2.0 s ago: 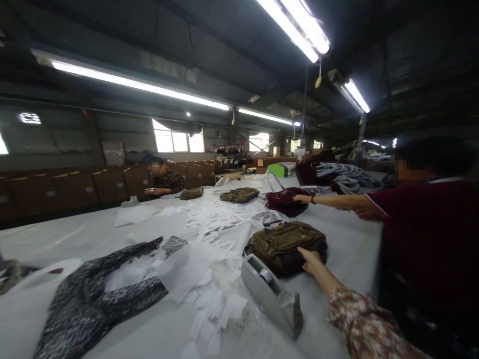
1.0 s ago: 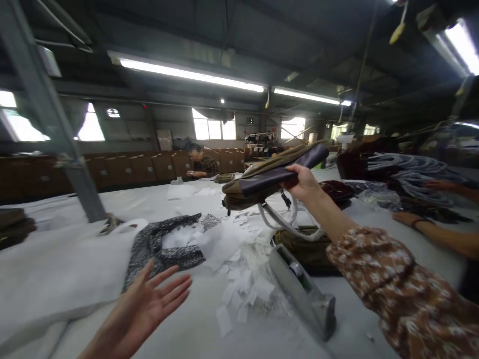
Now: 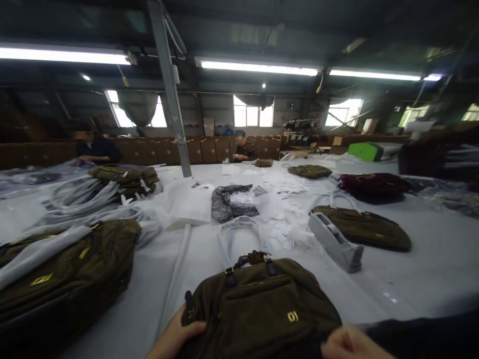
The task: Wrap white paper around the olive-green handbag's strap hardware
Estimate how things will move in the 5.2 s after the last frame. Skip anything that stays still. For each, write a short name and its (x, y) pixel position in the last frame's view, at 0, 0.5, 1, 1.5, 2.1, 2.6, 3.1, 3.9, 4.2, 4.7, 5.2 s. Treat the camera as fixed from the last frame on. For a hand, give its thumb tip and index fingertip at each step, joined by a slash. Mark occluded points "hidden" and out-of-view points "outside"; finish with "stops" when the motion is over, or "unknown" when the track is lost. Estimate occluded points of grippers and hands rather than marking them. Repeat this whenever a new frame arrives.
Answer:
olive-green handbag with wrapped handles: (260, 314) (254, 286) (263, 269) (277, 255) (274, 245) (275, 243) (276, 241) (260, 242) (267, 242) (275, 240) (260, 240)
long white paper strip: hidden hidden hidden hidden hidden hidden (261, 207) (250, 208) (245, 215) (243, 209) (248, 198)
left hand: (207, 318)/(206, 296) (214, 239)/(204, 234) (235, 223)/(237, 222) (238, 209)/(244, 206) (231, 194)/(233, 202) unknown
right hand: (314, 323)/(318, 340) (255, 221)/(256, 219) (260, 213)/(260, 211) (249, 206)/(250, 205) (279, 213)/(278, 216) (266, 218)/(265, 218) (267, 207)/(267, 210) (254, 208)/(250, 215) (242, 208)/(242, 209) (244, 208)/(242, 209) (254, 205)/(249, 194)

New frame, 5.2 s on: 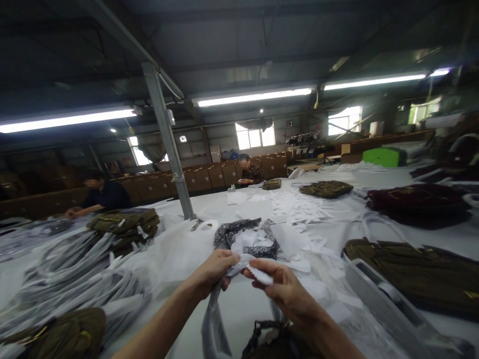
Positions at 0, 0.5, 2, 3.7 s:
olive-green handbag with wrapped handles: (281, 345) (291, 345) (281, 347) outside
long white paper strip: (251, 268) (245, 250) (249, 239) (250, 265)
left hand: (244, 255)/(242, 269) (248, 243)/(246, 247) (250, 235)/(246, 237) (221, 270)/(224, 268)
right hand: (260, 291)/(251, 263) (250, 245)/(249, 249) (249, 237)/(248, 232) (299, 270)/(296, 267)

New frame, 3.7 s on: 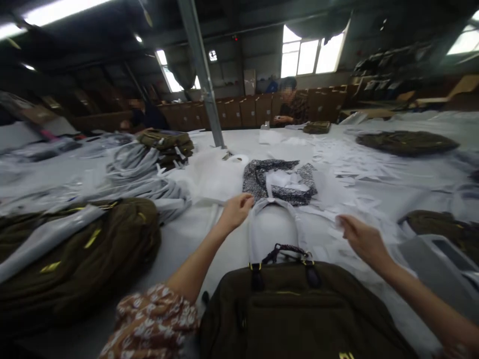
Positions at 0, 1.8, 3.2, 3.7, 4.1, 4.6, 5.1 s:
olive-green handbag with wrapped handles: (299, 314) outside outside stops
long white paper strip: (288, 204) (269, 195) stops
left hand: (251, 201)/(253, 200) (245, 342)/(248, 337) (233, 322)/(232, 303) (237, 324)/(240, 331) (240, 327)/(240, 311) (233, 335)/(236, 347) (232, 334)/(234, 344)

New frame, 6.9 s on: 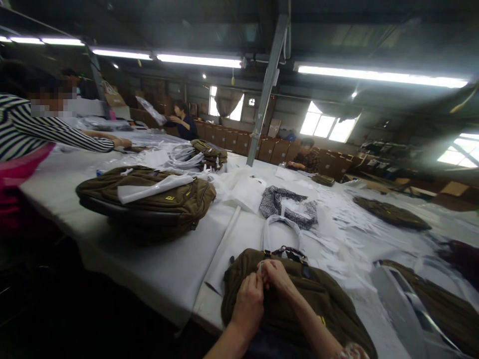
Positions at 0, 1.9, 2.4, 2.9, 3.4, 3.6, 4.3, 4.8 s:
piece of clear tape: hidden (454, 338) (459, 342) outside (278, 282) (262, 272) stops
right hand: (261, 265)/(259, 271) (458, 337)/(457, 352) (466, 344)/(462, 350) outside (281, 286)/(278, 292) (263, 275)/(262, 283) (262, 272)/(262, 277) (263, 273)/(260, 278)

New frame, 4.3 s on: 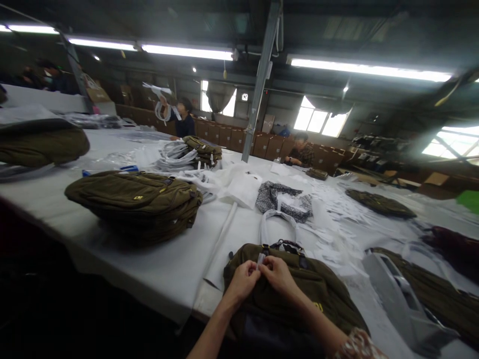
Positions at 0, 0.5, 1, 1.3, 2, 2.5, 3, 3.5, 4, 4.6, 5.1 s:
olive-green handbag with wrapped handles: (292, 299) (292, 299) (292, 299) (292, 299) (292, 299) (292, 299) (292, 299) (296, 295) (299, 298) (306, 292) (301, 292)
small white paper piece: (261, 259) (263, 261) (260, 261) (254, 257) (260, 261) (266, 266) (267, 264) (264, 272) (265, 269) (262, 267) (260, 264)
left hand: (259, 270)/(261, 272) (257, 268)/(259, 269) (258, 267)/(259, 273) (254, 265)/(255, 272) (255, 268)/(260, 271) (259, 267)/(257, 260) (259, 295)/(269, 274) (239, 250)/(234, 258) (245, 245)/(250, 247) (252, 266)/(249, 259) unknown
right hand: (261, 266)/(261, 271) (262, 266)/(260, 271) (264, 267)/(261, 272) (272, 254)/(266, 254) (260, 266)/(257, 263) (264, 266)/(261, 267) (266, 266)/(264, 269) (267, 272)/(264, 275) (274, 267)/(271, 263) (261, 258)/(258, 259) unknown

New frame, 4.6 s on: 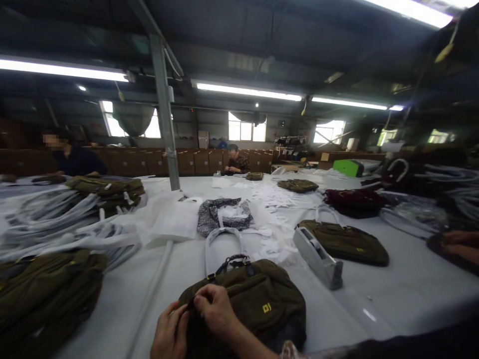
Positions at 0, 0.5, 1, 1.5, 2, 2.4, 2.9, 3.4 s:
olive-green handbag with wrapped handles: (243, 309) (241, 310) (238, 311) (229, 322) (211, 330) (203, 337) (202, 335) (198, 334)
small white paper piece: hidden hidden (270, 243) (246, 255) (176, 292) (168, 299) (165, 308) (156, 321)

